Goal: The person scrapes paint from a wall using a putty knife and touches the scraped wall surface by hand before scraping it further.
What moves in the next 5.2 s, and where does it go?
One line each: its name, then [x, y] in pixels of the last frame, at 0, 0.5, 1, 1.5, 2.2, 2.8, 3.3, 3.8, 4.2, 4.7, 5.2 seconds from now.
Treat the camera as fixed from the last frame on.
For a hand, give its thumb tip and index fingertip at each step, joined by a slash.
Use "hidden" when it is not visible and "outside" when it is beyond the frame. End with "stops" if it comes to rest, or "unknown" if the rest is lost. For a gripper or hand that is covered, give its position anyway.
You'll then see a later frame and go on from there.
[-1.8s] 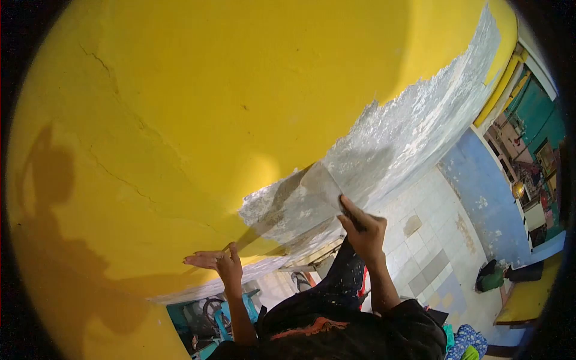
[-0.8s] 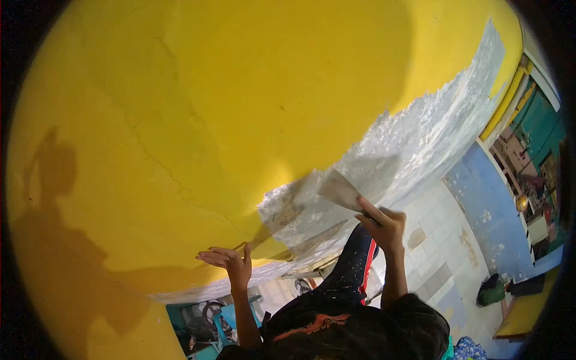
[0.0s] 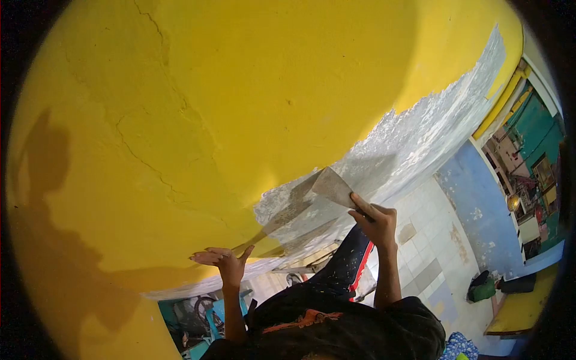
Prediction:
metal putty knife with black handle: [345, 195] [346, 207] [349, 204] [343, 202] [352, 202] [366, 168] [365, 176] [363, 170] [373, 161] [377, 163] [366, 205]
left hand: [249, 253]/[211, 245] [249, 244]/[206, 248] [323, 254]/[330, 253] [347, 207]/[352, 230] [361, 205]/[364, 233] [375, 170]/[375, 201] [374, 176]/[379, 207] [376, 172]/[377, 206] [383, 161]/[381, 195] [386, 167]/[385, 196] [299, 251]/[299, 250]
right hand: [352, 213]/[356, 194] [345, 228]/[352, 210] [354, 222]/[339, 223] [348, 235]/[340, 236] [352, 237]/[347, 232] [365, 207]/[360, 201] [370, 216]/[368, 204] [363, 212]/[358, 206] [370, 201]/[360, 198] [377, 200]/[366, 196] [363, 230]/[356, 224]

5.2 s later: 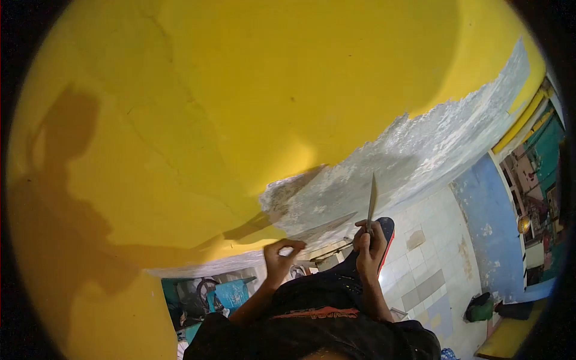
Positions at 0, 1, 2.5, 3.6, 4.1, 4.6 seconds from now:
metal putty knife with black handle: [371, 207] [312, 212] [304, 215] [298, 211] [292, 215] [290, 215]
left hand: [301, 244]/[300, 244] [316, 222]/[328, 231] [311, 219]/[326, 228] [299, 222]/[312, 237] [294, 226]/[303, 240] [291, 228]/[298, 242]
right hand: [365, 232]/[359, 225] [322, 240]/[312, 250] [324, 238]/[315, 264] [314, 239]/[307, 222] [299, 262]/[303, 234] [300, 250]/[297, 229]

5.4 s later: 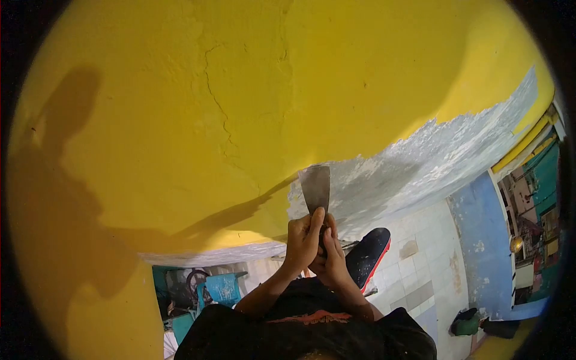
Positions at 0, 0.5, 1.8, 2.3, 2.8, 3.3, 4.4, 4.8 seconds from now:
metal putty knife with black handle: [318, 202] [323, 183] [324, 194] [316, 211] [314, 199] [319, 221] [311, 229] [313, 218]
left hand: [321, 213]/[325, 232] [323, 193]/[333, 215] [321, 204]/[326, 225] [319, 220]/[327, 237] [317, 208]/[322, 224] [321, 225]/[324, 242] [314, 232]/[315, 242] [316, 222]/[318, 234]
right hand: [327, 235]/[321, 216] [335, 213]/[326, 195] [332, 226]/[324, 206] [326, 239]/[318, 224] [314, 236]/[318, 210] [327, 237]/[319, 223] [315, 241]/[309, 232] [315, 233]/[309, 222]

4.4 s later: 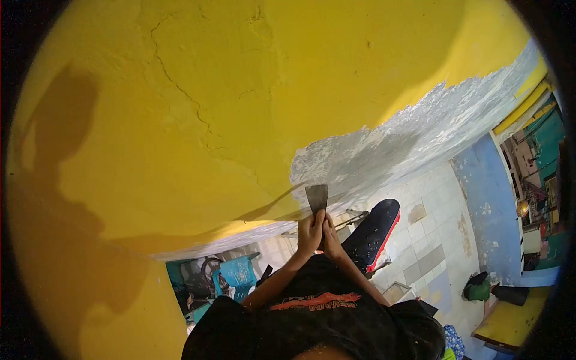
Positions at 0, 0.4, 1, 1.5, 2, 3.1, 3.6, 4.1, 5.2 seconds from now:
metal putty knife with black handle: [319, 208] [319, 197] [317, 201] [319, 203] [317, 198] [321, 175] [325, 191] [321, 199] [320, 209]
left hand: [322, 211]/[324, 221] [323, 202]/[326, 214] [320, 209]/[324, 220] [323, 209]/[327, 223] [321, 206]/[323, 219] [329, 179]/[336, 198] [332, 195]/[340, 212] [326, 200]/[336, 217] [326, 212]/[331, 225]
right hand: [324, 220]/[317, 211] [323, 212]/[316, 200] [308, 233]/[317, 209] [318, 226]/[316, 213] [318, 220]/[318, 205] [330, 198]/[322, 189] [332, 212]/[325, 212] [327, 220]/[324, 229] [328, 224]/[322, 219]

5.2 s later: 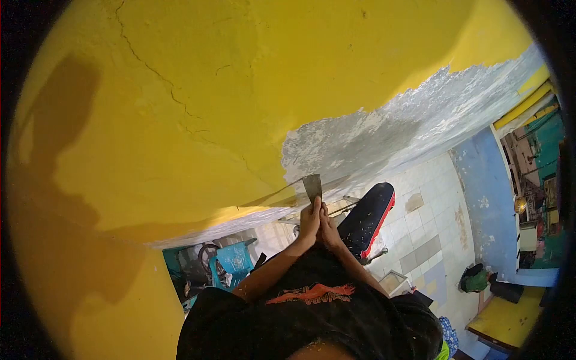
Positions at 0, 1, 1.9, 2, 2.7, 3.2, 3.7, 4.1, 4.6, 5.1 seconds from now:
metal putty knife with black handle: [315, 195] [362, 169] [395, 145] [387, 161] [477, 160] [472, 126] [462, 163] [393, 157] [396, 158] [403, 145]
left hand: [321, 199]/[326, 212] [364, 172]/[374, 172] [401, 152]/[406, 157] [396, 160]/[401, 164] [328, 152]/[303, 142] [333, 145]/[300, 142] [318, 164]/[297, 166] [342, 192]/[330, 186] [400, 158]/[407, 166] [407, 145]/[415, 157]
right hand: [323, 211]/[317, 206] [358, 199]/[356, 206] [403, 182]/[385, 194] [393, 195]/[379, 175] [468, 121]/[462, 119] [485, 116]/[494, 88] [457, 139]/[439, 130] [396, 173]/[387, 183] [405, 176]/[396, 190] [408, 170]/[399, 183]

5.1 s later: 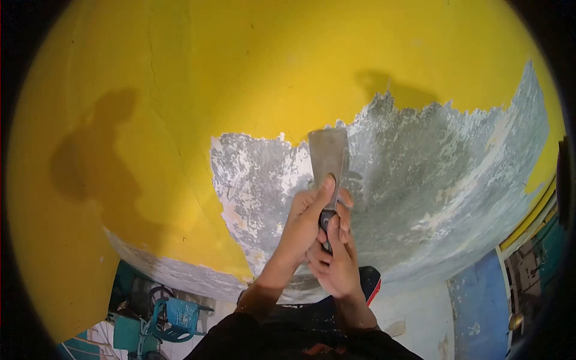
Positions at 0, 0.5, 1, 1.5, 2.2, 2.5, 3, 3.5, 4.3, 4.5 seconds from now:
metal putty knife with black handle: [328, 184] [329, 199] [334, 200] [320, 187] [325, 195] [323, 185] [331, 191] [321, 185] [342, 186] [339, 188]
left hand: [327, 176]/[346, 206] [327, 197]/[340, 227] [333, 193]/[350, 206] [320, 180]/[337, 200] [324, 186]/[346, 199] [321, 176]/[342, 197] [328, 181]/[351, 208] [321, 167]/[323, 204] [341, 174]/[348, 208] [341, 175]/[347, 209]
right hand: [334, 220]/[322, 239] [333, 240]/[328, 219] [340, 232]/[326, 253] [326, 220]/[313, 240] [332, 229]/[323, 249] [323, 220]/[314, 235] [336, 232]/[329, 249] [312, 227]/[303, 245] [353, 219]/[343, 240] [347, 223]/[337, 245]

